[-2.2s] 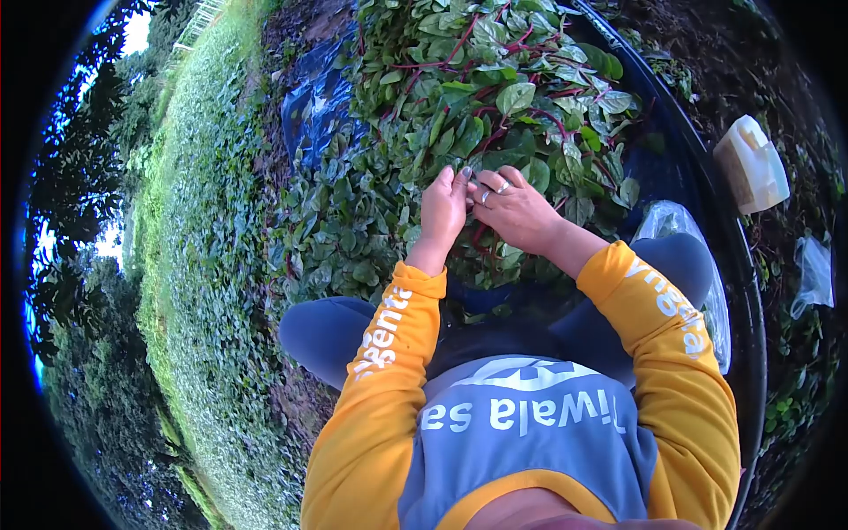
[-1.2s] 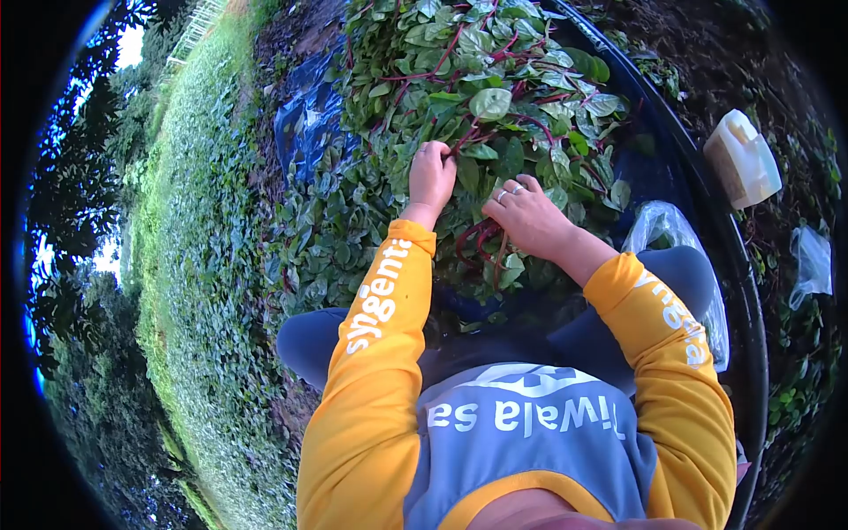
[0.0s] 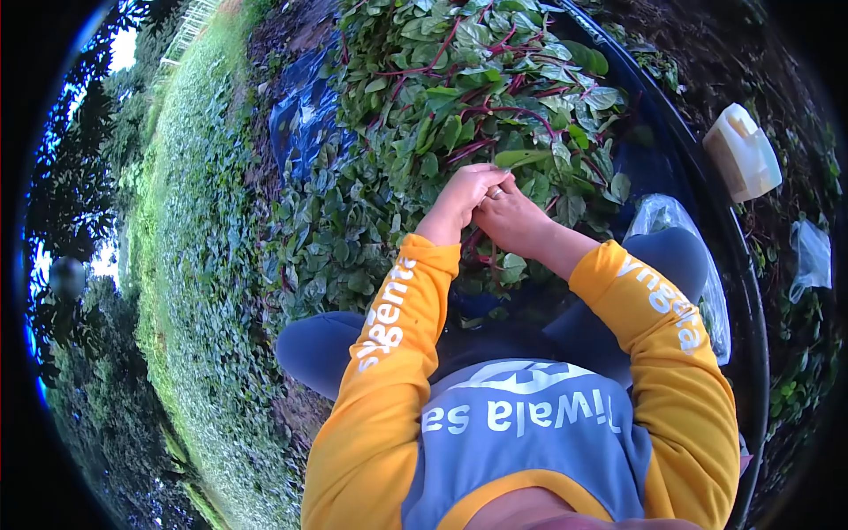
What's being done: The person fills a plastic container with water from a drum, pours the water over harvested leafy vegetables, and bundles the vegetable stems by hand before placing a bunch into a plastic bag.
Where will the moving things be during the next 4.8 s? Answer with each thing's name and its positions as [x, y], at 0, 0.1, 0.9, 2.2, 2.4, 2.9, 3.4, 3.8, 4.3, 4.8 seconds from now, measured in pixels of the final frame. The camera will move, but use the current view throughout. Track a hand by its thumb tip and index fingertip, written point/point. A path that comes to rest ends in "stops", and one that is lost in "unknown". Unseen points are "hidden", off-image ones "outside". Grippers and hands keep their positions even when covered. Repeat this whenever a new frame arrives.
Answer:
bunch of red-stemmed leafy greens: [517, 216] [514, 216] [529, 233] [521, 211] [517, 228] [520, 242] [523, 244] [524, 227] [517, 227] [514, 219]
left hand: [502, 163]/[510, 177] [499, 164]/[506, 175] [465, 149]/[467, 140] [479, 192]/[489, 201] [458, 167]/[453, 189] [498, 198]/[498, 186] [471, 183]/[460, 154] [476, 155]/[480, 160] [401, 164]/[406, 166] [465, 223]/[472, 210]
right hand: [488, 222]/[481, 209] [489, 222]/[482, 208] [515, 241]/[508, 234] [505, 206]/[498, 196] [501, 237]/[489, 232] [495, 257]/[488, 253] [507, 250]/[503, 246] [505, 228]/[499, 218] [504, 227]/[499, 217] [502, 221]/[495, 210]

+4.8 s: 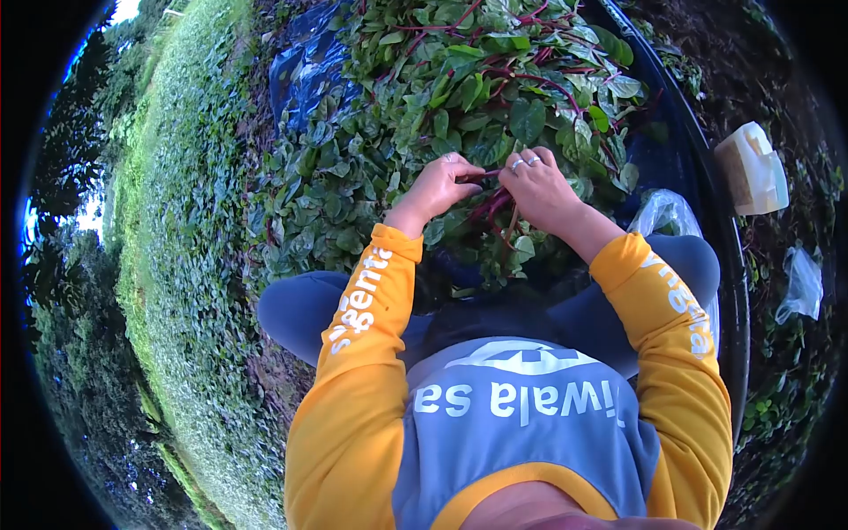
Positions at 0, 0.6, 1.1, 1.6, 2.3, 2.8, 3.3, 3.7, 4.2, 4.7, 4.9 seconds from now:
bunch of red-stemmed leafy greens: [527, 189] [521, 186] [509, 182] [521, 188] [510, 177] [514, 182] [525, 178] [545, 171] [555, 173] [555, 171] [531, 187]
left hand: [475, 187]/[484, 175] [433, 166]/[376, 125] [480, 200]/[467, 176] [490, 194]/[493, 169] [463, 168]/[458, 144] [482, 179]/[485, 166] [496, 178]/[494, 162] [515, 175]/[520, 131] [538, 76]/[542, 67] [498, 135]/[507, 130] [450, 143]/[451, 134]
right hand: [516, 189]/[510, 177] [510, 182]/[505, 173] [530, 107]/[526, 84] [507, 222]/[482, 156] [511, 166]/[505, 145] [501, 184]/[487, 166] [521, 177]/[507, 138] [532, 171]/[531, 161] [539, 174]/[535, 166] [542, 161]/[538, 152] [510, 192]/[503, 183]

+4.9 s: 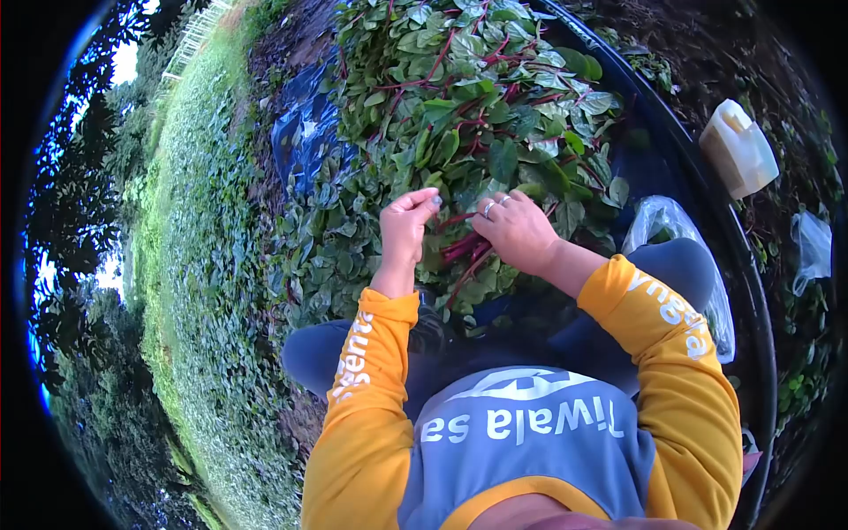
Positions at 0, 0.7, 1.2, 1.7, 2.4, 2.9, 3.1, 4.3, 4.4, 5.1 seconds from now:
bunch of red-stemmed leafy greens: [510, 225] [519, 220] [531, 233] [532, 230] [530, 210] [505, 240] [501, 245] [500, 228] [503, 225] [524, 213]
left hand: [434, 197]/[434, 188] [446, 129]/[431, 110] [469, 169]/[467, 135] [494, 146]/[485, 139] [487, 190]/[491, 186] [425, 192]/[448, 217] [460, 196]/[474, 222] [445, 207]/[469, 225] [446, 196]/[468, 219] [326, 184]/[311, 173]
right hand: [492, 234]/[484, 226] [499, 234]/[495, 230] [505, 245]/[503, 243] [504, 240]/[501, 235] [510, 207]/[508, 197] [481, 248]/[479, 239] [479, 254]/[472, 243] [484, 233]/[479, 226] [485, 229]/[481, 222] [509, 215]/[507, 212]

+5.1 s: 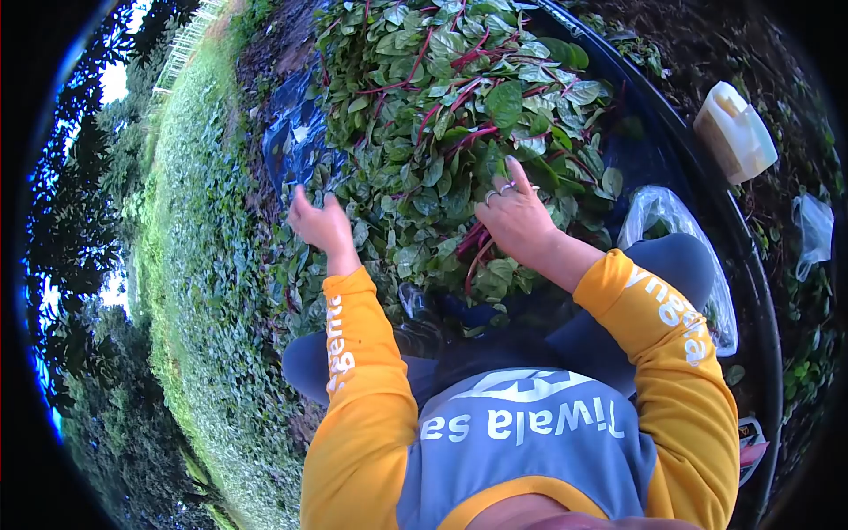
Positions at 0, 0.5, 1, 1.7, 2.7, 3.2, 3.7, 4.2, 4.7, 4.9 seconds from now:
bunch of red-stemmed leafy greens: [510, 215] [510, 206] [500, 215] [508, 225] [519, 209] [505, 219] [497, 229] [493, 224] [489, 223] [487, 227]
left hand: [311, 197]/[295, 187] [466, 159]/[462, 148] [476, 176]/[486, 176] [469, 177]/[464, 160] [441, 192]/[434, 176] [463, 222]/[440, 166] [454, 188]/[452, 178] [454, 230]/[455, 217] [446, 248]/[447, 240] [437, 241]/[446, 238]
right hand: [494, 218]/[492, 214] [492, 206]/[488, 197] [479, 219]/[475, 214] [493, 231]/[488, 226] [510, 208]/[508, 206] [481, 226]/[474, 218] [474, 241]/[471, 238] [477, 224]/[470, 219] stops

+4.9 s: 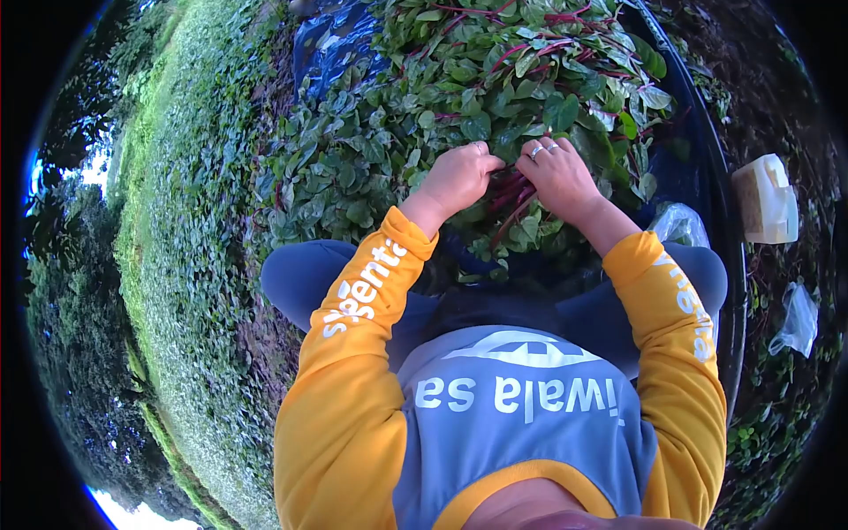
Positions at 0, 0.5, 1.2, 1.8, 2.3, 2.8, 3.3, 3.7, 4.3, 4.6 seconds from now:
bunch of red-stemmed leafy greens: [546, 175] [550, 172] [581, 161] [575, 168] [569, 181] [566, 177] [571, 161] [555, 170] [544, 190] [546, 190]
left hand: [489, 171]/[497, 171] [535, 200]/[521, 137] [552, 48]/[545, 32] [517, 75]/[528, 45] [555, 83]/[551, 72] [498, 49]/[508, 42] [504, 128]/[526, 115] [519, 141]/[508, 132] [460, 137]/[444, 141] [481, 154]/[451, 182]
right hand: [535, 174]/[529, 167] [530, 170]/[525, 156] [561, 155]/[556, 150] [556, 167]/[553, 159] [551, 178]/[550, 170] [547, 178]/[544, 169] [552, 153]/[550, 141] [541, 171]/[539, 162] [526, 194]/[523, 186] [528, 193]/[524, 183]

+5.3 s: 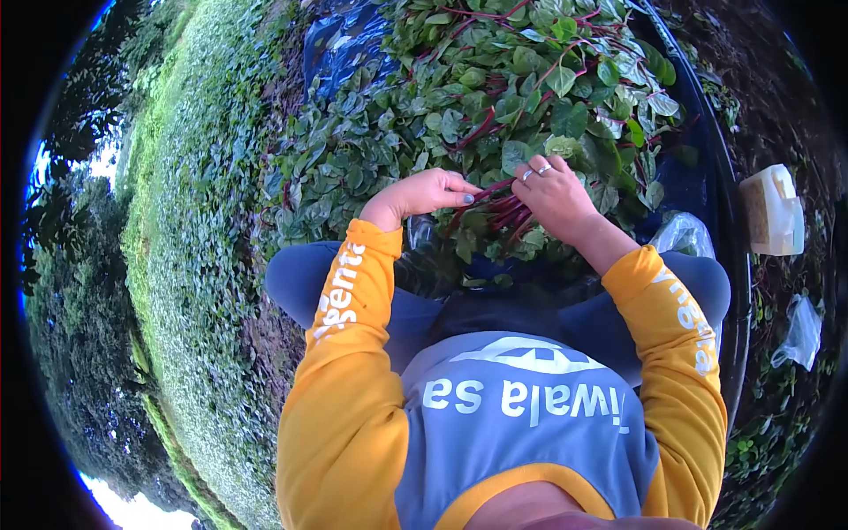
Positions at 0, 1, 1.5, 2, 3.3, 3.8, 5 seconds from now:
bunch of red-stemmed leafy greens: [541, 196] [545, 198] [541, 214] [542, 217] [541, 198] [541, 194] [537, 208]
left hand: [470, 198]/[483, 195] [436, 178]/[436, 186] [524, 168]/[516, 199] [529, 173]/[534, 184] [429, 89]/[435, 95] [492, 141]/[492, 145] [461, 186]/[457, 164]
right hand: [530, 195]/[527, 190] [531, 199]/[529, 191] [515, 224]/[514, 215] [514, 228]/[511, 220] [522, 200]/[521, 193] [529, 193]/[526, 186] [524, 212]/[520, 207]

